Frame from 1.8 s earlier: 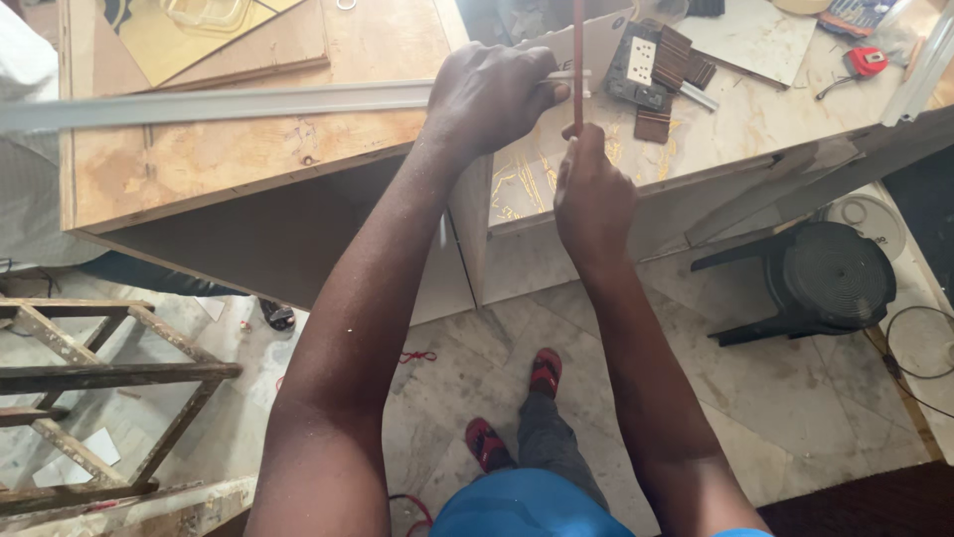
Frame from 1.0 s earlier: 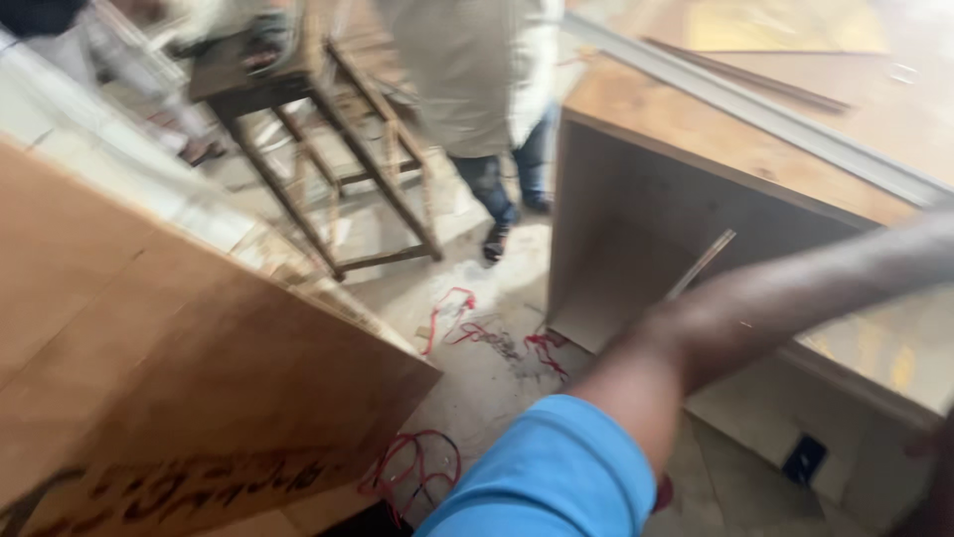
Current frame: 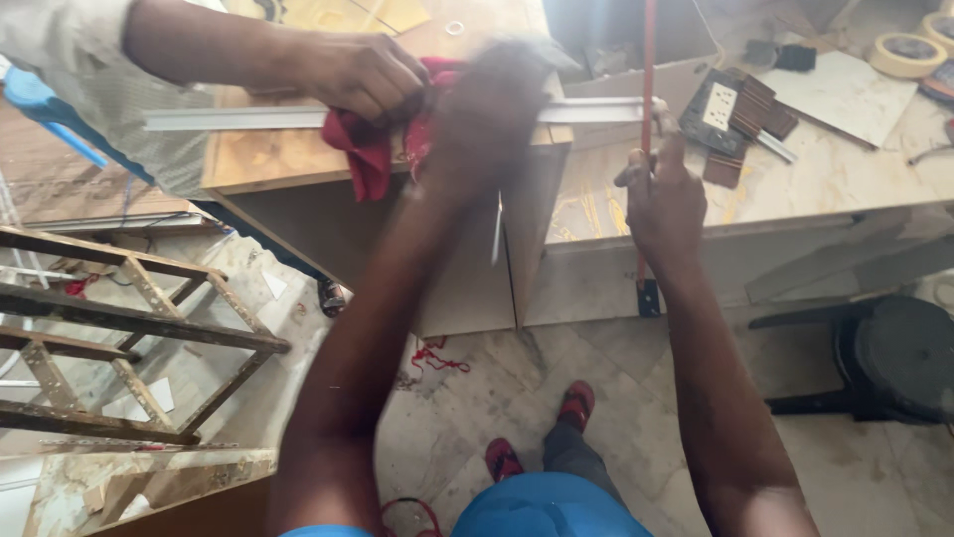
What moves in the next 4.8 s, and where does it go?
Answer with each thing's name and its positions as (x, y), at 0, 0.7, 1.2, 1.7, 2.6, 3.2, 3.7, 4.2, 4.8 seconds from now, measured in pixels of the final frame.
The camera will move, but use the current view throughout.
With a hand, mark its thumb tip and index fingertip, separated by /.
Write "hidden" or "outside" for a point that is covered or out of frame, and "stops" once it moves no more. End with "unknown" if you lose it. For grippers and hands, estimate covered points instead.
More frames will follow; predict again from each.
long silver aluminium profile strip: (306, 118) (368, 124) (372, 121) (369, 124) (382, 114) (383, 108) (385, 111) (383, 111) (390, 104)
orange hacksaw blade: (645, 134) (638, 146) (641, 147) (639, 145) (639, 146) (639, 150) (636, 149) (631, 151) (632, 160)
red cloth: (402, 127) (459, 121) (472, 120) stops
left hand: (548, 102)/(555, 52) (589, 126)/(575, 107) (600, 87)/(586, 70) (590, 106)/(575, 102) (600, 114)/(586, 120) (585, 127)/(580, 125) (603, 135)/(579, 119) (579, 133)/(576, 126) (573, 149)/(572, 138)
right hand: (635, 155)/(660, 110) (629, 163)/(654, 109) (631, 162)/(658, 112) (628, 166)/(656, 116) (629, 167)/(642, 156) (625, 171)/(634, 164) (625, 172)/(626, 168) (622, 175)/(624, 171) (622, 173)/(624, 178)

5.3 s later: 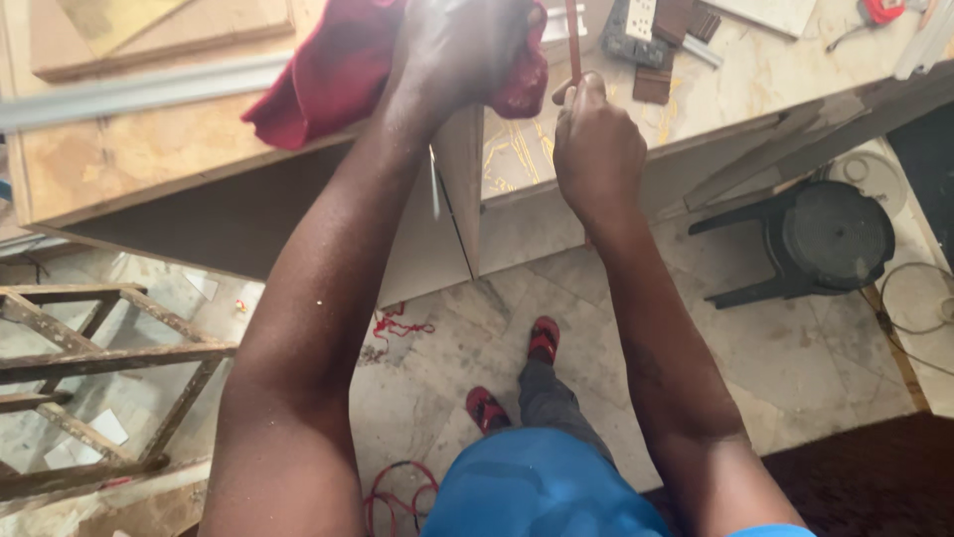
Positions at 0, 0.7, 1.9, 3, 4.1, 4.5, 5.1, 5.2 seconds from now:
long silver aluminium profile strip: (261, 72) (255, 67) (252, 69) (248, 56) (258, 48) (251, 76) (244, 70) (253, 67)
orange hacksaw blade: (575, 67) (581, 85) (595, 129) (586, 121) (582, 99) (666, 49) (644, 18) (628, 9)
left hand: (511, 73)/(510, 56) (516, 67)/(513, 52) (499, 72)/(501, 54) (506, 64)/(505, 53) (510, 61)/(506, 51) (509, 55)/(505, 46) (543, 23)/(519, 16) (548, 29)/(529, 7)
right hand: (568, 98)/(569, 101) (574, 102)/(570, 103) (590, 186)/(589, 173) (573, 156)/(569, 147) (576, 135)/(576, 135) (645, 77)/(628, 75) (614, 20)/(606, 17) (600, 12)/(594, 9)

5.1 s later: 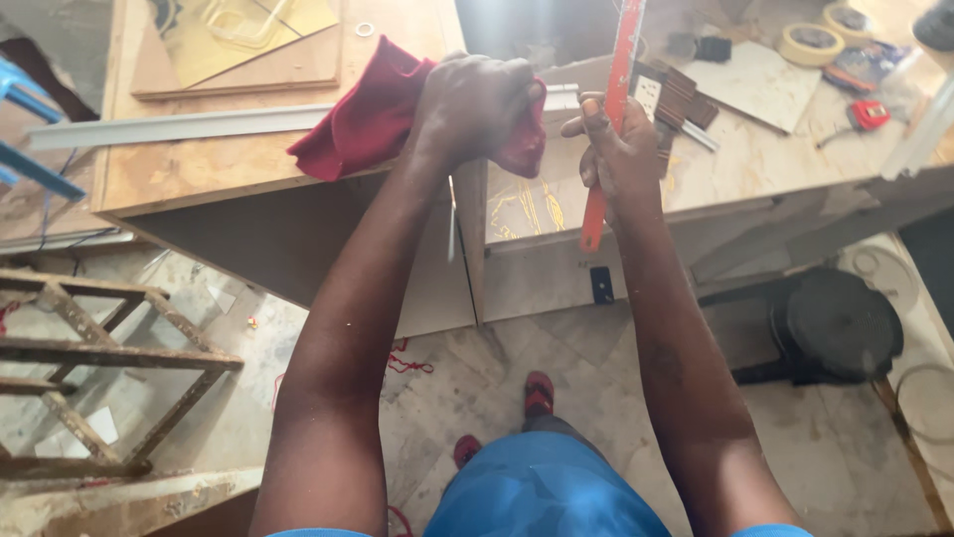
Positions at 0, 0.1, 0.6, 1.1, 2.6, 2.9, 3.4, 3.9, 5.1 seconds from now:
long silver aluminium profile strip: (298, 118) (305, 116) (343, 129) (350, 115) (469, 75) (372, 80) (268, 125) (252, 147) (240, 136)
orange hacksaw blade: (614, 107) (602, 100) (606, 93) (625, 82) (639, 47) (626, 29) (578, 87) (531, 177) (521, 192)
red cloth: (400, 107) (399, 111) (384, 385) (426, 457) (613, 88) (663, 98) stops
left hand: (533, 104)/(515, 97) (535, 109)/(522, 92) (397, 365)/(391, 371) (415, 414)/(409, 407) (721, 86)/(739, 51) (617, 217)/(614, 211) (500, 97)/(499, 89) (503, 127)/(500, 107) (492, 101)/(489, 105)
right hand: (589, 107)/(586, 104) (579, 100)/(577, 97) (580, 103)/(579, 97) (604, 98)/(601, 90) (624, 39)/(620, 39) (601, 32)/(595, 33) (561, 110)/(568, 84) (528, 244)/(542, 172) (514, 248)/(529, 178)

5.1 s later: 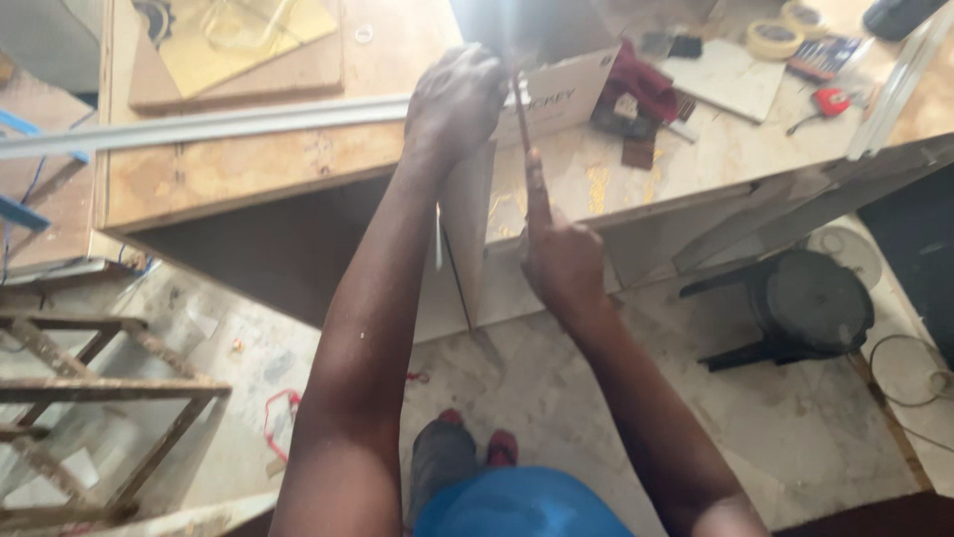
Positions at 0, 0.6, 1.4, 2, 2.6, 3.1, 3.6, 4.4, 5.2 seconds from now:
orange hacksaw blade: (532, 164) (529, 166) (527, 168) (532, 161) (533, 144) (528, 125) (531, 155) (528, 124) (563, 134)
left hand: (499, 79)/(495, 85) (504, 99)/(500, 99) (510, 88)/(497, 102) (513, 88)/(497, 101) (515, 88)/(499, 98) (513, 88)/(496, 99) (508, 83)/(495, 93) stops
right hand: (527, 221)/(541, 149) (532, 233)/(543, 159) (521, 226)/(540, 159) (526, 222)/(543, 156) (532, 200)/(541, 125) (525, 173)/(547, 136) (526, 191)/(532, 184) (523, 164)/(530, 158) (554, 168)/(572, 127)

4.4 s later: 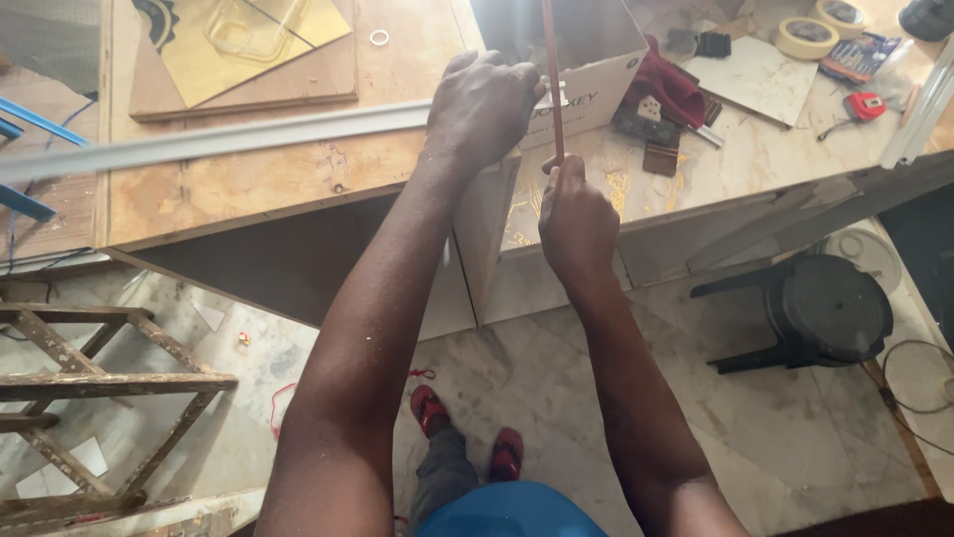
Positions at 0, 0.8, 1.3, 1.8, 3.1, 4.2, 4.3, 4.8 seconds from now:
orange hacksaw blade: (558, 131) (599, 148) (571, 169) (568, 151) (589, 162) (570, 159) (569, 162) (566, 113)
left hand: (543, 88)/(524, 98) (543, 84)/(526, 90) (510, 89)/(523, 95) (525, 93)/(534, 95) (524, 95)/(533, 101) (528, 94)/(534, 100) (529, 95)/(533, 101) (530, 102)/(536, 104)
right hand: (551, 175)/(558, 169) (588, 184)/(610, 140) (573, 233)/(586, 165) (571, 220)/(581, 154) (588, 185)/(592, 182) (564, 193)/(573, 184) (561, 185)/(575, 173) (556, 149)/(573, 131)

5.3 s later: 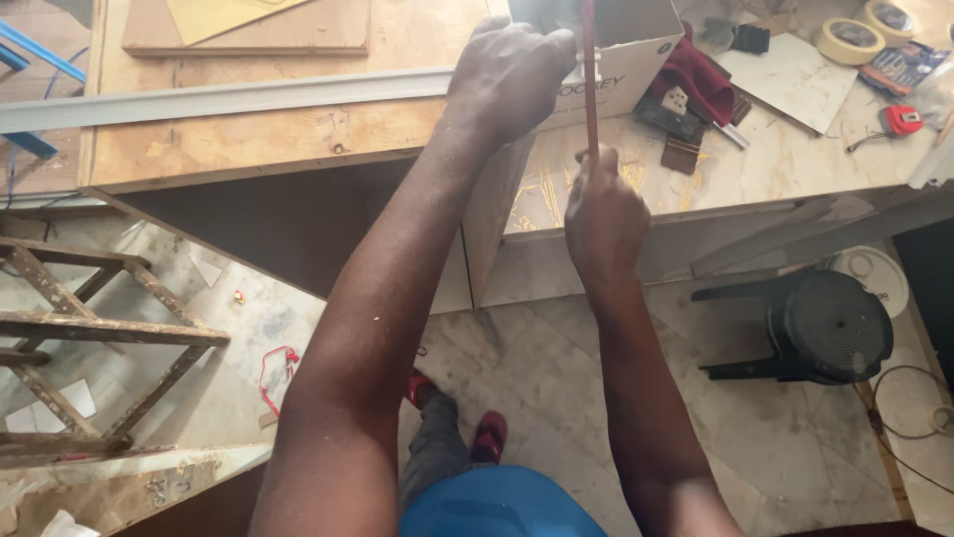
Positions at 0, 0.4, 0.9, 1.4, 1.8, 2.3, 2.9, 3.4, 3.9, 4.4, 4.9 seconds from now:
long silver aluminium profile strip: (291, 92) (278, 77) (275, 75) (219, 79) (249, 83) (292, 79) (298, 103) (284, 93) (257, 102) (243, 106) (249, 105)
orange hacksaw blade: (592, 127) (583, 121) (643, 183) (653, 280) (601, 212) (613, 206) (618, 213) (613, 203) (607, 215) (610, 215) (602, 213)
left hand: (548, 65)/(555, 69) (564, 53)/(549, 62) (577, 53)/(556, 64) (539, 82)/(546, 68) (538, 113)/(527, 86) (541, 99)/(533, 93) (541, 86)/(538, 70) (553, 89)/(554, 88) (554, 88)/(554, 91) (550, 88)/(555, 85) (554, 89)/(548, 89)
right hand: (578, 166)/(587, 156) (575, 166)/(582, 147) (634, 204)/(617, 194) (633, 293)/(637, 267) (594, 233)/(617, 193) (605, 232)/(626, 185) (611, 234)/(629, 183) (597, 214)/(624, 140) (597, 222)/(600, 138) (601, 223)/(597, 138) (595, 204)/(612, 189)

